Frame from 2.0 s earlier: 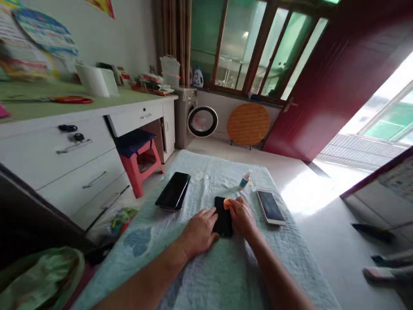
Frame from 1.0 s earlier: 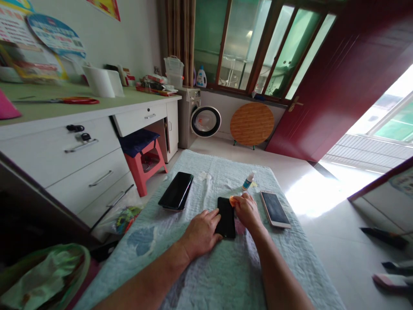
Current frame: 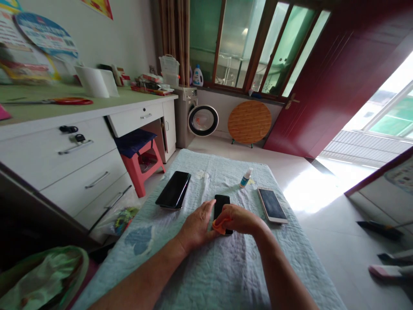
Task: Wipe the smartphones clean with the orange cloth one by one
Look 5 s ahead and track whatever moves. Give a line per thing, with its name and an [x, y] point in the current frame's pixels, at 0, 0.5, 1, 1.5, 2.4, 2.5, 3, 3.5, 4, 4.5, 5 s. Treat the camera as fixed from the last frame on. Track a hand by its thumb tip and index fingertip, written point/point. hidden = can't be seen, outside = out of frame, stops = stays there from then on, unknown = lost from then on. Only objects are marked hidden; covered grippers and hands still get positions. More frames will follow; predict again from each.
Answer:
orange cloth: [221, 224] [223, 210] [225, 199] [217, 197] [221, 194] [225, 195] [221, 198] [231, 198] [220, 198] [233, 199] [233, 201]
black smartphone: [222, 211] [223, 217] [222, 214] [222, 217] [223, 217] [223, 215] [226, 221] [226, 218] [227, 222] [226, 217] [224, 214]
left hand: [222, 234]/[218, 202] [219, 234]/[220, 210] [218, 233]/[220, 211] [218, 232]/[222, 215] [216, 233]/[222, 215] [216, 233]/[222, 215] [218, 239]/[227, 222] [220, 239]/[224, 220] [220, 238]/[228, 221] [220, 238]/[224, 219] [219, 234]/[223, 216]
right hand: [224, 226]/[215, 230] [226, 211]/[217, 211] [228, 200]/[223, 198] [219, 196]/[215, 198] [220, 195]/[219, 196] [225, 194]/[224, 196] [222, 195]/[220, 198] [231, 196]/[231, 200] [220, 197]/[218, 199] [233, 196]/[233, 200] [235, 200]/[233, 203]

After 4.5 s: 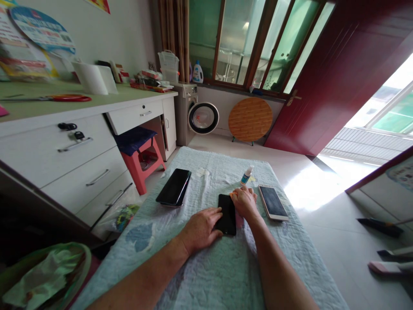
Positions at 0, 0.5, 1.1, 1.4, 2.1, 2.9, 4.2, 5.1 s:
orange cloth: [234, 196] [234, 199] [234, 214] [234, 223] [228, 214] [218, 193] [215, 200] [215, 200]
right hand: [234, 193]/[233, 198] [236, 198]/[234, 200] [236, 213]/[236, 218] [238, 225]/[238, 230] [229, 214]/[229, 215] [219, 195]/[215, 194] [216, 199]/[213, 201] [215, 202]/[213, 204]

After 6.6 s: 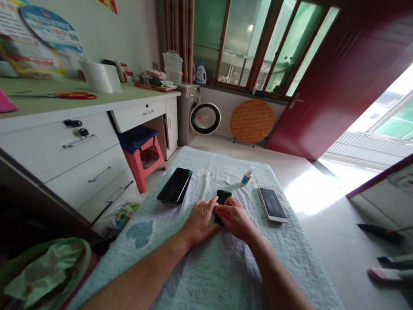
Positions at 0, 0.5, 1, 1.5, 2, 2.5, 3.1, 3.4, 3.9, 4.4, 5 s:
orange cloth: [220, 209] [228, 199] [224, 195] [230, 194] [218, 190] [231, 193] [236, 217] [235, 226] [232, 220] [220, 222] [219, 223]
black smartphone: [223, 202] [223, 210] [223, 211] [224, 209] [224, 212] [224, 209] [224, 209] [224, 208] [224, 207] [224, 202] [224, 202]
left hand: [222, 226]/[220, 198] [219, 225]/[221, 199] [221, 226]/[224, 214] [220, 227]/[223, 214] [222, 226]/[225, 214] [221, 227]/[224, 213] [221, 226]/[223, 213] [220, 226]/[223, 213] [217, 216]/[223, 212] stops
right hand: [220, 212]/[218, 217] [228, 199]/[226, 199] [224, 202]/[220, 197] [230, 194]/[228, 194] [218, 188]/[217, 189] [232, 192]/[231, 195] [237, 216]/[236, 225] [240, 228]/[238, 234] [234, 221]/[229, 223] [222, 223]/[219, 224] [221, 222]/[220, 222]

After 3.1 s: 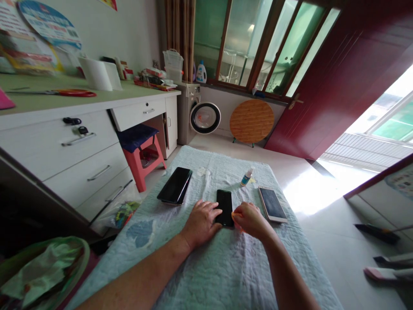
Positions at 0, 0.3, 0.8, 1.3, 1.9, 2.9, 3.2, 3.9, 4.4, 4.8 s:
orange cloth: [236, 217] [235, 226] [232, 220] [220, 222] [219, 222] [231, 225] [220, 223] [228, 225] [228, 211] [217, 216]
left hand: [221, 226]/[223, 213] [220, 225]/[223, 212] [217, 216]/[223, 212] [216, 216]/[224, 212] [215, 217]/[223, 213] [213, 219]/[223, 212] [213, 218]/[222, 213] [213, 220]/[222, 212] [220, 225]/[223, 208] [218, 223]/[221, 200]
right hand: [237, 215]/[236, 224] [240, 228]/[237, 233] [234, 220]/[229, 222] [222, 223]/[219, 224] [221, 222]/[220, 221] [232, 222]/[232, 225] [222, 223]/[220, 223] [231, 223]/[229, 225] [228, 210]/[226, 213] [219, 215]/[215, 221]

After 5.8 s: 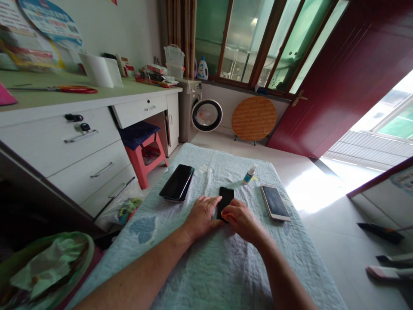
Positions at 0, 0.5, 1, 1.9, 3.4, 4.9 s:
orange cloth: [226, 215] [220, 204] [227, 216] [221, 219] [236, 219] hidden
left hand: [225, 223]/[223, 200] [224, 223]/[221, 188] [226, 225]/[222, 188] [227, 222]/[224, 205] [221, 222]/[224, 201] [218, 213]/[226, 203]
right hand: [228, 214]/[223, 218] [220, 208]/[214, 210] [229, 213]/[225, 218] [225, 219]/[219, 224] [240, 220]/[232, 222] [219, 218]/[216, 218]

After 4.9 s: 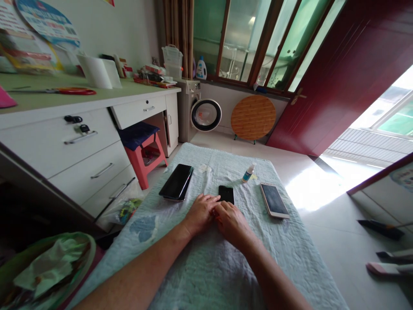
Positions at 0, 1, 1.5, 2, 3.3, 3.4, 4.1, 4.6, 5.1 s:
orange cloth: hidden [236, 219] [231, 201] [223, 215] [218, 215] [223, 208] [221, 192] [220, 184] [236, 187]
black smartphone: [226, 196] [226, 202] [225, 203] [225, 199] [225, 196] [225, 198] [227, 210] [226, 205] [226, 203]
left hand: [217, 211]/[225, 202] [220, 214]/[224, 204] [220, 214]/[224, 204] [219, 213]/[221, 202] [223, 219]/[218, 192] [223, 219]/[220, 195] [225, 220]/[231, 212] stops
right hand: [219, 216]/[216, 216] [236, 215]/[237, 214] [233, 197]/[232, 199] [227, 217]/[222, 221] [219, 214]/[216, 222] [224, 209]/[219, 214] [220, 197]/[215, 204] [222, 183]/[219, 185] [236, 188]/[234, 191]

